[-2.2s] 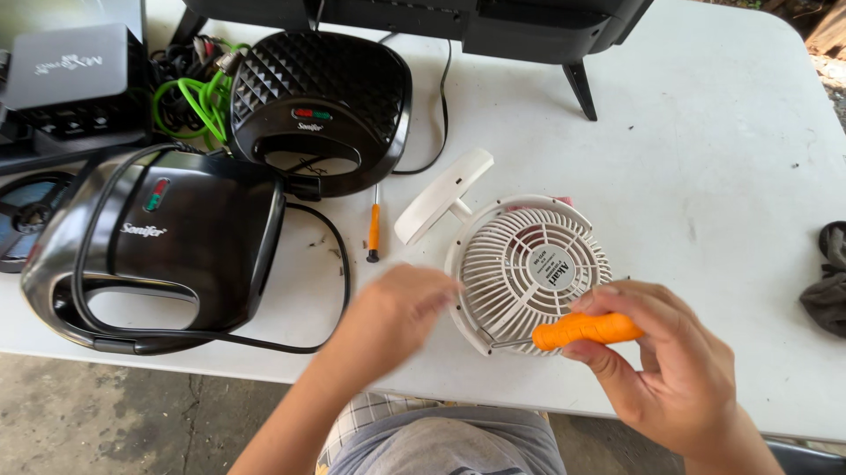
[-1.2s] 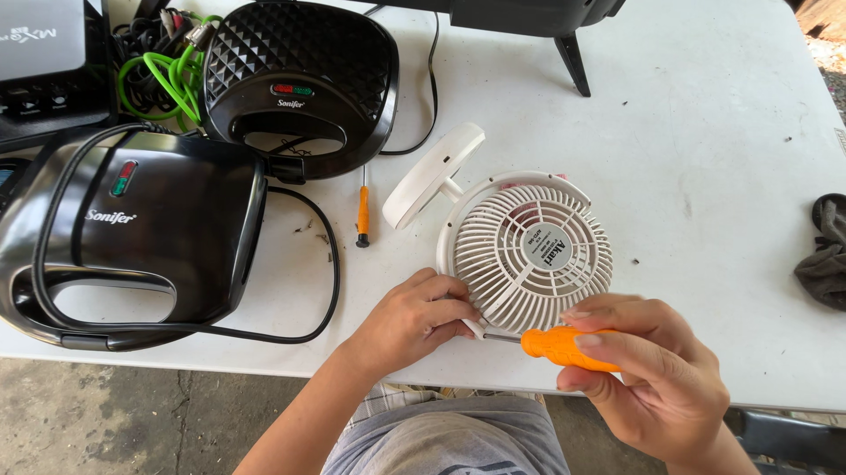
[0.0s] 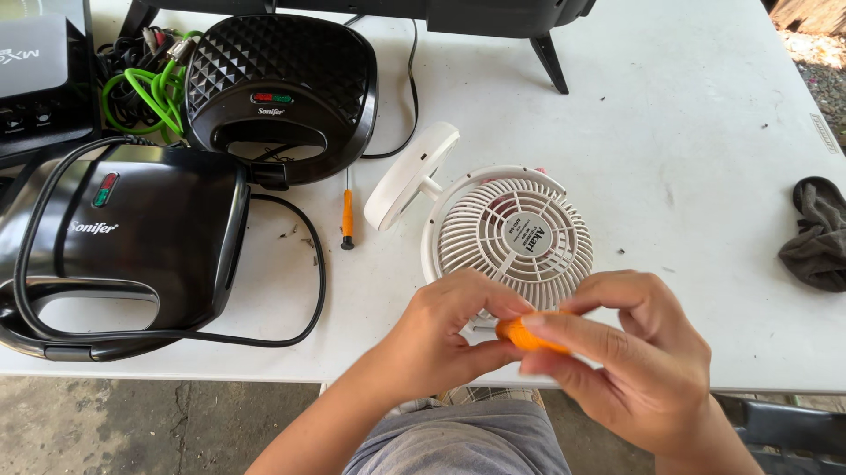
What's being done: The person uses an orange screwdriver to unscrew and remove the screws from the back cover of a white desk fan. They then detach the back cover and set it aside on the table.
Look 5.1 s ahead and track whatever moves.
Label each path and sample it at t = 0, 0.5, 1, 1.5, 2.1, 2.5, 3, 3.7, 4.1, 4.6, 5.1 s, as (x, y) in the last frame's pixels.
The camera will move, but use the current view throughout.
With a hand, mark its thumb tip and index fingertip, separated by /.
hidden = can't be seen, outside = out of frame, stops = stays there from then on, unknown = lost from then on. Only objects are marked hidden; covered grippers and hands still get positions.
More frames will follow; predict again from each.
large orange screwdriver: (522, 332) (512, 338) (516, 323) (507, 320) (509, 316) (505, 325) (510, 322) (497, 330) (516, 334) (511, 333) (495, 338)
left hand: (527, 353)/(527, 304) (525, 347)/(525, 318) (502, 349)/(520, 314) (495, 348)/(523, 306) (511, 346)/(507, 292) (510, 350)/(513, 306) (502, 350)/(508, 300) (484, 359)/(512, 317) (457, 319)/(467, 302) (437, 326)/(472, 307) (488, 357)/(510, 318)
right hand: (543, 359)/(538, 317) (548, 356)/(542, 308) (555, 350)/(532, 305) (534, 347)/(518, 319) (503, 340)/(510, 271) (519, 360)/(507, 305) (511, 341)/(513, 277) (519, 359)/(512, 306) (549, 350)/(561, 302) (537, 345)/(540, 305) (509, 372)/(499, 325)

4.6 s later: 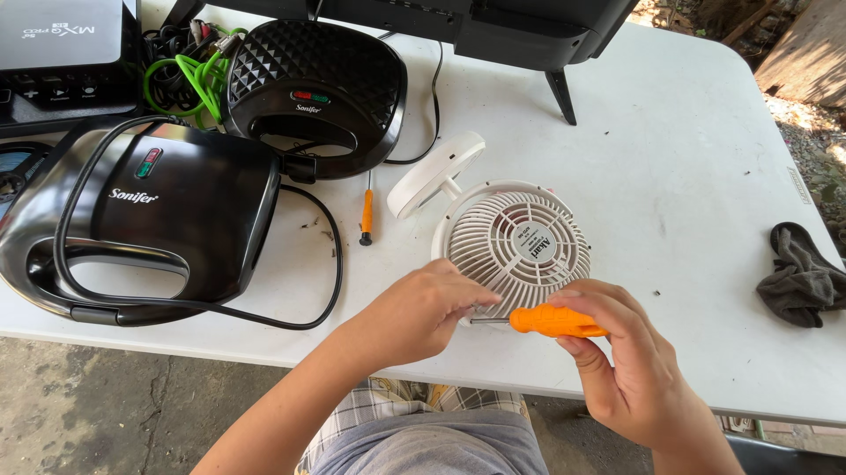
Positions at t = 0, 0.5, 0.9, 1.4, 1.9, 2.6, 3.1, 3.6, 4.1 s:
large orange screwdriver: (541, 321) (525, 324) (523, 331) (520, 323) (528, 314) (544, 315) (558, 306) (513, 348) (498, 336)
left hand: (463, 316)/(497, 300) (515, 344)/(539, 308) (521, 356)/(531, 314) (518, 346)/(525, 305) (524, 344)/(534, 300) (464, 313)/(469, 308) stops
right hand: (563, 334)/(571, 295) (537, 356)/(534, 310) (544, 363)/(544, 321) (536, 370)/(541, 304) (527, 364)/(538, 309) (535, 334)/(561, 293) (561, 325)/(593, 274) (480, 349)/(503, 333) (489, 340)/(501, 331)

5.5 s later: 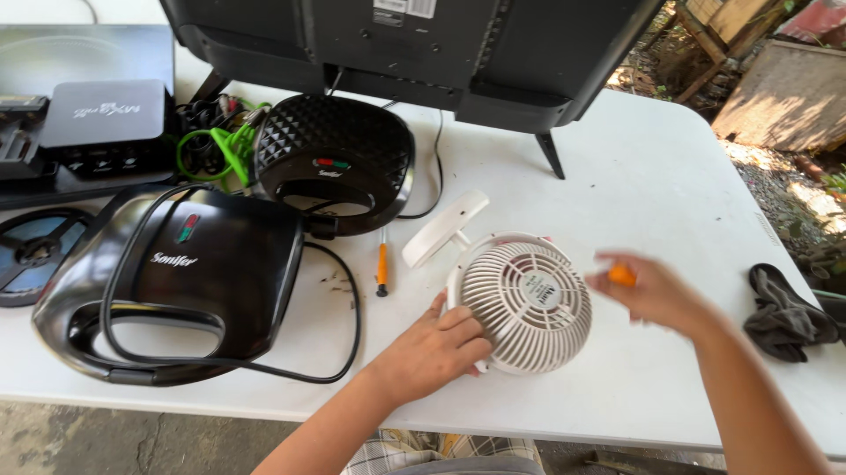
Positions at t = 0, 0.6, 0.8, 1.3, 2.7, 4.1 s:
white desk fan: (509, 290) (495, 217) (483, 183) (501, 179) (497, 174) (505, 183)
large orange screwdriver: (623, 276) (605, 234) (576, 212) (579, 234) (549, 254) (586, 246)
left hand: (477, 375)/(483, 352) (461, 237)/(449, 212) (442, 192)/(440, 176) (457, 230)/(459, 214) (505, 245)/(498, 229) (475, 236)/(464, 217)
right hand: (582, 276)/(590, 255) (571, 214)/(569, 175) (539, 201)/(560, 164) (544, 227)/(579, 177) (524, 244)/(544, 220) (568, 238)/(578, 222)

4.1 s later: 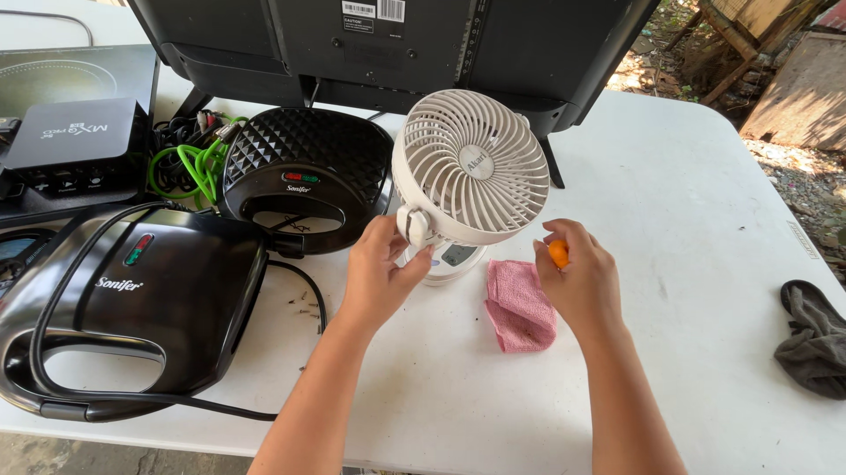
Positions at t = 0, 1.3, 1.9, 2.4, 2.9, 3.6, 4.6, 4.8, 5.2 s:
white desk fan: (465, 187) (491, 195) (511, 217) (508, 158) (511, 158) (533, 157) (493, 186) (482, 209) (477, 203)
large orange screwdriver: (559, 255) (574, 268) (598, 263) (586, 262) (581, 265) (593, 265) (590, 267) (582, 270) (576, 268)
left hand: (429, 249)/(417, 228) (525, 173)/(512, 177) (484, 289)/(486, 252) (456, 276)/(475, 248) (462, 271)/(477, 251) (465, 271)/(463, 256) (484, 268)/(461, 229) (474, 256)/(459, 232) (484, 265)/(461, 234)
right hand: (538, 245)/(550, 227) (532, 285)/(539, 239) (554, 286)/(567, 249) (555, 266)/(553, 231) (553, 258)/(552, 229) (558, 241)/(573, 226) (541, 274)/(550, 247) (537, 278)/(545, 256) (534, 274)/(541, 243)

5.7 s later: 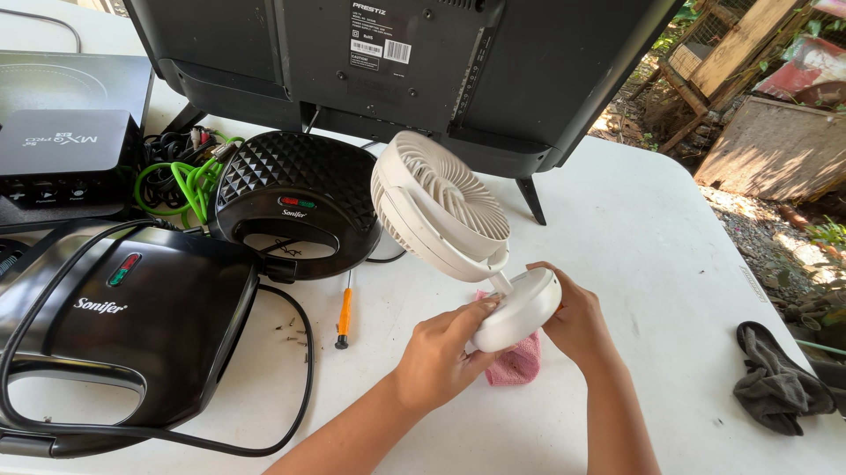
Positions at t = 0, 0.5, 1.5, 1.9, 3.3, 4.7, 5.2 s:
white desk fan: (460, 237) (493, 223) (478, 257) stops
large orange screwdriver: hidden hidden (576, 310) (655, 331) (533, 352) (528, 366) (530, 370)
left hand: (500, 348)/(490, 303) (497, 351)/(504, 330) (493, 328)/(480, 288) (478, 311)/(468, 272) (472, 312)/(466, 276) (483, 321)/(474, 282) (476, 316)/(469, 280)
right hand: (530, 304)/(532, 267) (558, 283)/(572, 252) (539, 313)/(554, 268) (649, 323)/(688, 299) (520, 380)/(552, 349) (544, 456)/(545, 436) (530, 470)/(517, 427)

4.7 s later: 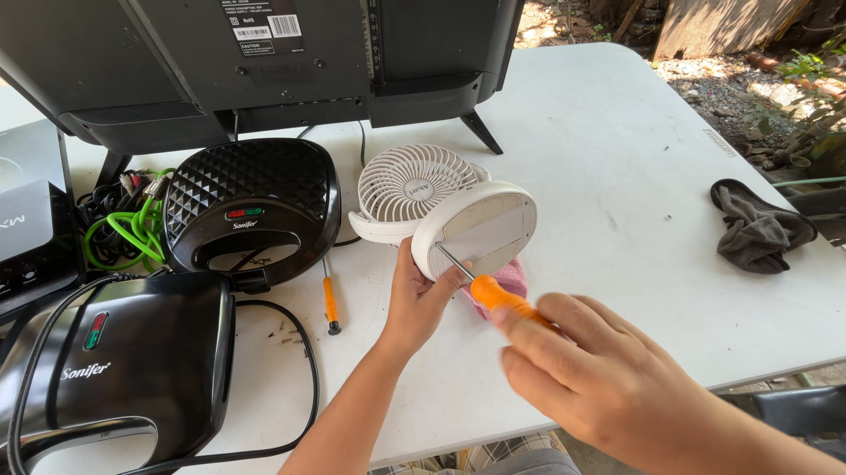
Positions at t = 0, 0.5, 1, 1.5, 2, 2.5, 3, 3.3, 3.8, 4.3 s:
white desk fan: (444, 208) (442, 209) (451, 206) (469, 197) stops
large orange screwdriver: (497, 297) (493, 300) (529, 323) (534, 340) (550, 357) (551, 359) (547, 357) (529, 348) (535, 352) (542, 355)
left hand: (461, 268)/(442, 235) (454, 266)/(438, 234) (471, 279)/(452, 252) (512, 342)/(530, 306) (533, 356)/(552, 324) (536, 352)/(554, 325) (532, 349)/(554, 321) (519, 338)/(528, 334) (521, 340)/(525, 338) (525, 341)/(536, 332)
right hand: (533, 371)/(525, 354) (519, 387)/(487, 355) (540, 365)/(562, 331) (545, 372)/(534, 362) (548, 381)/(549, 378) (545, 379)/(546, 371) (542, 378)/(541, 370) (533, 387)/(546, 353) (536, 387)/(553, 356) (540, 391)/(559, 367)

